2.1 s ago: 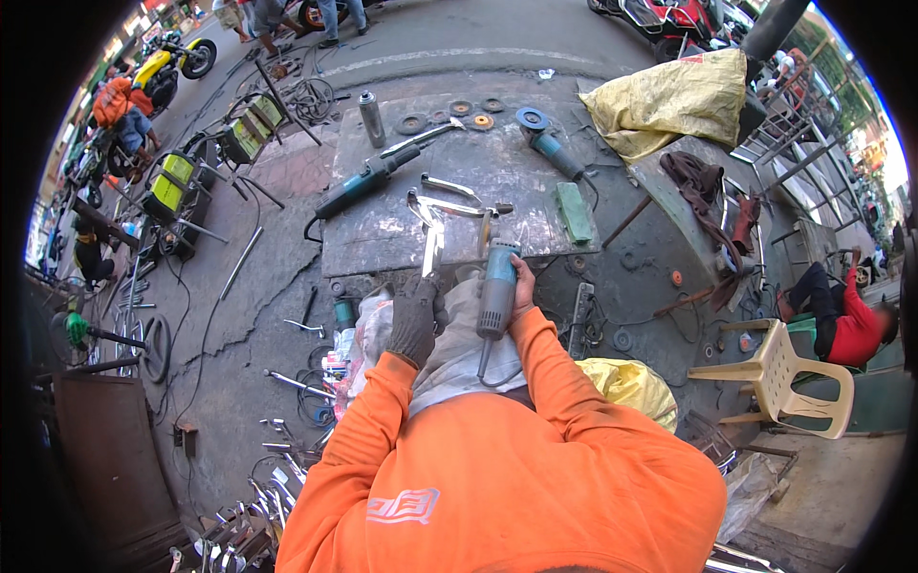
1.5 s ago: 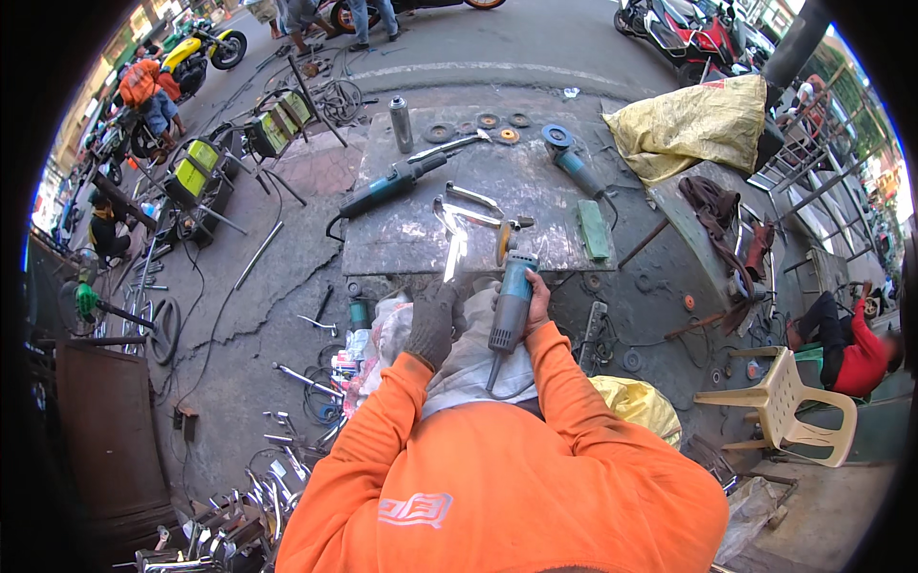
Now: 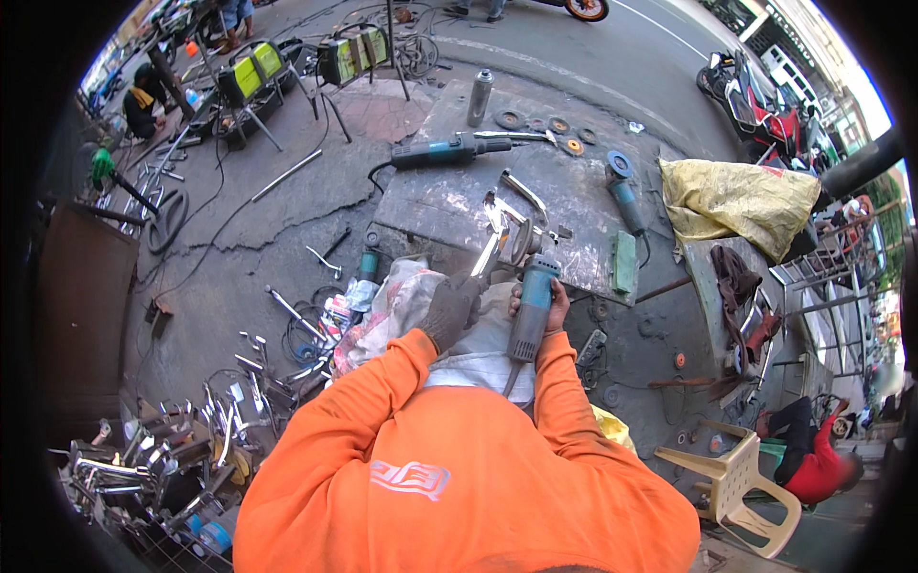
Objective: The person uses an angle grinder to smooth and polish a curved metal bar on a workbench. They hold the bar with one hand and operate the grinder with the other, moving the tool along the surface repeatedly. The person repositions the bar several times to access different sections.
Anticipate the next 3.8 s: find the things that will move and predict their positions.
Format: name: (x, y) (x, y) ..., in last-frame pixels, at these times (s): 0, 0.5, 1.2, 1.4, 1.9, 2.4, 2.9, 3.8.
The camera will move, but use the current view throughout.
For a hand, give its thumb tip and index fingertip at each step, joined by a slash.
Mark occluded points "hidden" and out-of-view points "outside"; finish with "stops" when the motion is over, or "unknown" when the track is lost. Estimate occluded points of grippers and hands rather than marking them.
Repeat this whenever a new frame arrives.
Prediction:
teal angle grinder with yellow polishing disc: (534, 301) (534, 302) (552, 288) (562, 279) (549, 273) (553, 293) (528, 282) (540, 274)
curved forked chrome metal bar: (499, 226) (499, 228) (496, 228) (497, 226) (489, 234) (494, 233) (488, 247) (493, 237)
left hand: (481, 280)/(480, 291) (482, 281)/(483, 290) (476, 289)/(482, 294) (477, 293)/(481, 297) (476, 303)/(478, 298) (476, 289)/(481, 297) stops
right hand: (557, 278)/(521, 277) (557, 277)/(522, 278) (564, 259)/(532, 273) (561, 248)/(540, 264) (543, 243)/(535, 261) (553, 262)/(536, 276) (524, 257)/(518, 265) (528, 241)/(535, 253)

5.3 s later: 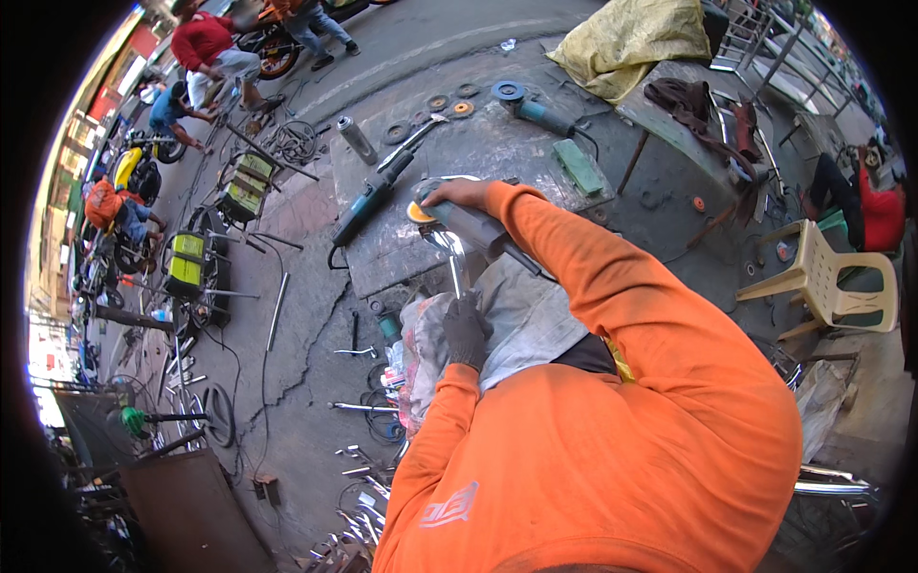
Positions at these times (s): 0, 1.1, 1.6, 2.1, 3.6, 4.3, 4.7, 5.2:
teal angle grinder with yellow polishing disc: (466, 223) (485, 226) (527, 217) (507, 255) (546, 236) (500, 246) (542, 226) (523, 235)
curved forked chrome metal bar: (452, 249) (453, 244) (452, 239) (457, 240) (471, 218) (438, 210) (455, 215) (452, 212)
left hand: (469, 295)/(476, 302) (466, 296)/(481, 298) (464, 296)/(481, 298) (471, 299)/(476, 299) (463, 288)/(453, 288) (415, 212)/(404, 211) (436, 198)/(419, 205) (426, 202)/(412, 208)
right hand: (422, 205)/(432, 206) (446, 210)/(460, 214) (492, 196)/(500, 205) (482, 226)/(487, 231) (536, 203)/(525, 227) (483, 219)/(487, 232) (521, 198)/(525, 209) (501, 213)/(505, 222)

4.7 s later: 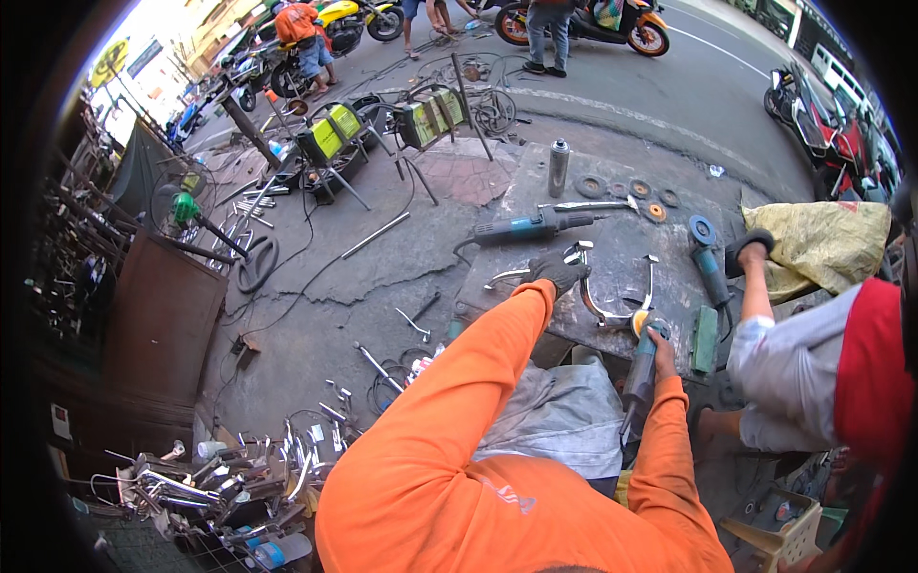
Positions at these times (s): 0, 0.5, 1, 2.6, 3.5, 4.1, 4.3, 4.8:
teal angle grinder with yellow polishing disc: (643, 361) (624, 357) (614, 364) (620, 347) (625, 330) (623, 339) (637, 339) (622, 347)
left hand: (585, 272)/(566, 263) (575, 268)/(559, 261) (568, 271)/(554, 260) (566, 300)/(558, 280) stops
right hand: (646, 327)/(641, 336) (623, 328)/(619, 334) (612, 332)/(609, 341) (608, 317)/(612, 323) (614, 305)/(618, 316) (614, 309)/(618, 318) (622, 314)/(636, 317) (616, 314)/(630, 327)

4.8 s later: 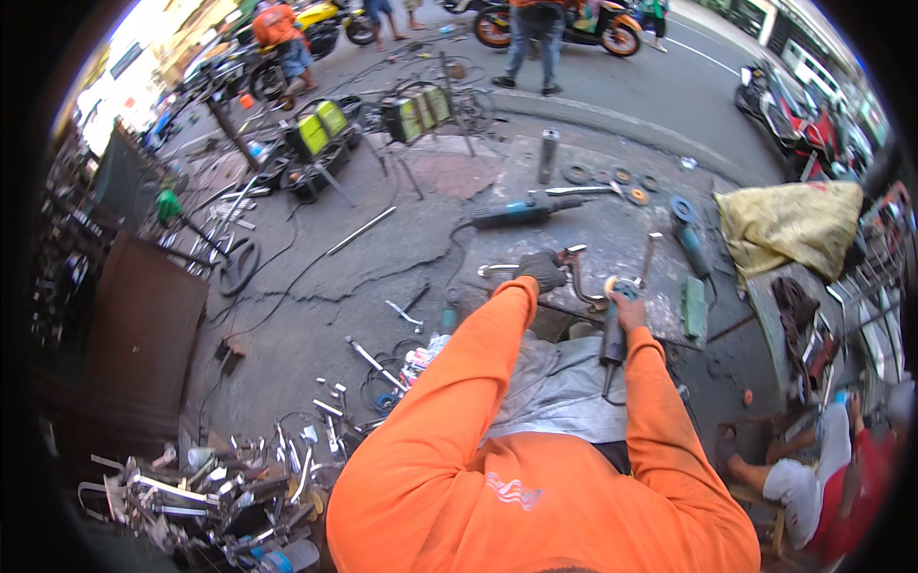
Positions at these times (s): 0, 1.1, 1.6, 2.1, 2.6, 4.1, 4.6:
teal angle grinder with yellow polishing disc: (615, 322) (610, 327) (612, 326) (613, 325) (612, 316) (583, 326) (582, 327)
curved forked chrome metal bar: (578, 286) (662, 268) (662, 268) (575, 281) (573, 290) (569, 271) (576, 274)
left hand: (562, 280)/(553, 266) (672, 408)/(718, 380) (671, 335)/(693, 307) (584, 258)/(567, 257) (573, 262)/(558, 252) (568, 240)/(565, 244) (587, 235)/(575, 239)
right hand: (608, 290)/(621, 304) (601, 298)/(599, 298) (600, 297)/(604, 289) (602, 297)/(605, 301) (599, 293)/(613, 299) (591, 289)/(583, 299) (591, 292)/(584, 304)

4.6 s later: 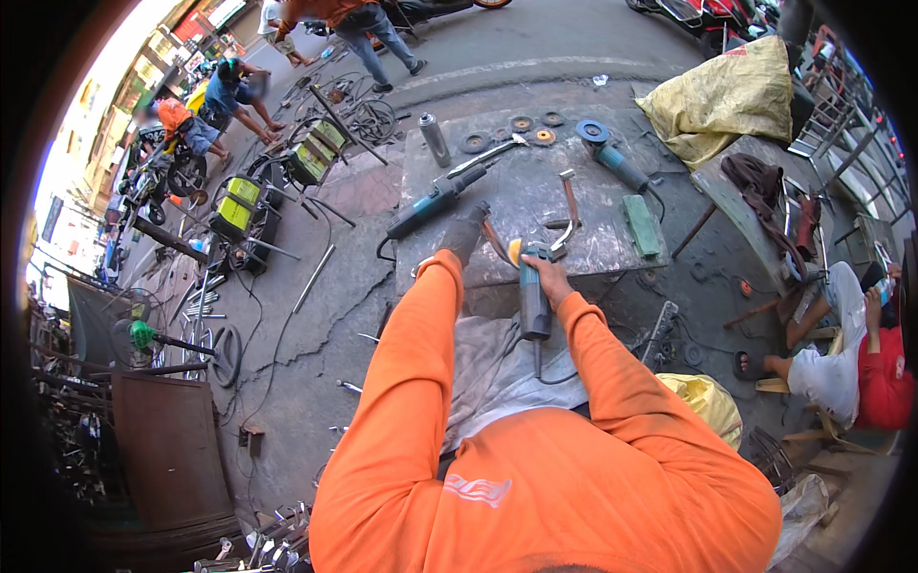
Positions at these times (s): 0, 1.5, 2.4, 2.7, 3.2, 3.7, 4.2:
teal angle grinder with yellow polishing disc: (532, 291) (573, 283) (580, 286) (542, 292) (512, 276) (516, 245) (513, 248)
curved forked chrome metal bar: (496, 246) (502, 239) (501, 242) (490, 231) (476, 233) stops
left hand: (492, 203)/(489, 210) (472, 184)/(480, 206) (467, 198)/(475, 215) (466, 204)/(472, 220) (467, 208)/(472, 222) stops
right hand: (525, 254)/(527, 266) (558, 253)/(563, 269) (558, 257)/(569, 263) (525, 259)/(528, 270) (500, 246)/(500, 252) (498, 225)/(522, 225) (492, 230)/(520, 226)

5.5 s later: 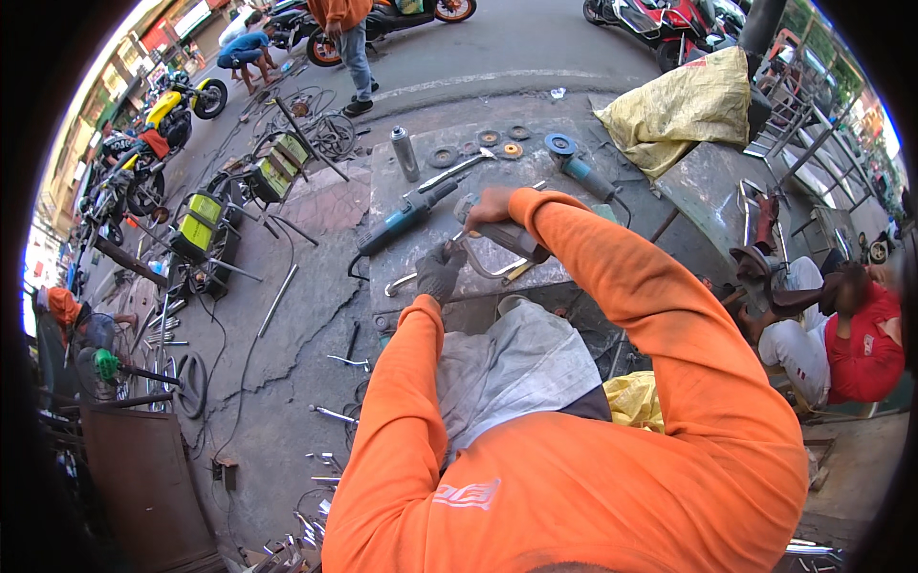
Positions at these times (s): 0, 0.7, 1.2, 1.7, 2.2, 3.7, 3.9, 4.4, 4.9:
teal angle grinder with yellow polishing disc: (505, 232) (502, 218) (481, 226) (550, 281) (544, 256) (527, 285) (533, 281) (522, 294) (517, 288)
curved forked chrome metal bar: (479, 266) (480, 267) (476, 269) (476, 261) (474, 264) (461, 246) (461, 247) (464, 240) (468, 239)
left hand: (461, 252)/(455, 251) (466, 257)/(459, 254) (461, 259)/(454, 253) (463, 239)/(451, 240) (465, 237)/(454, 232) (441, 246)/(428, 238) (434, 254)/(419, 247) (438, 252)/(424, 254) (449, 259)/(430, 250)
right hand: (462, 224)/(484, 218) (456, 215)/(474, 211) (438, 223)/(451, 218) (531, 258)/(535, 266) (530, 259)/(548, 253) (511, 263)/(508, 260) (519, 263)/(512, 253) (509, 273)/(499, 264) (504, 253)/(505, 267)

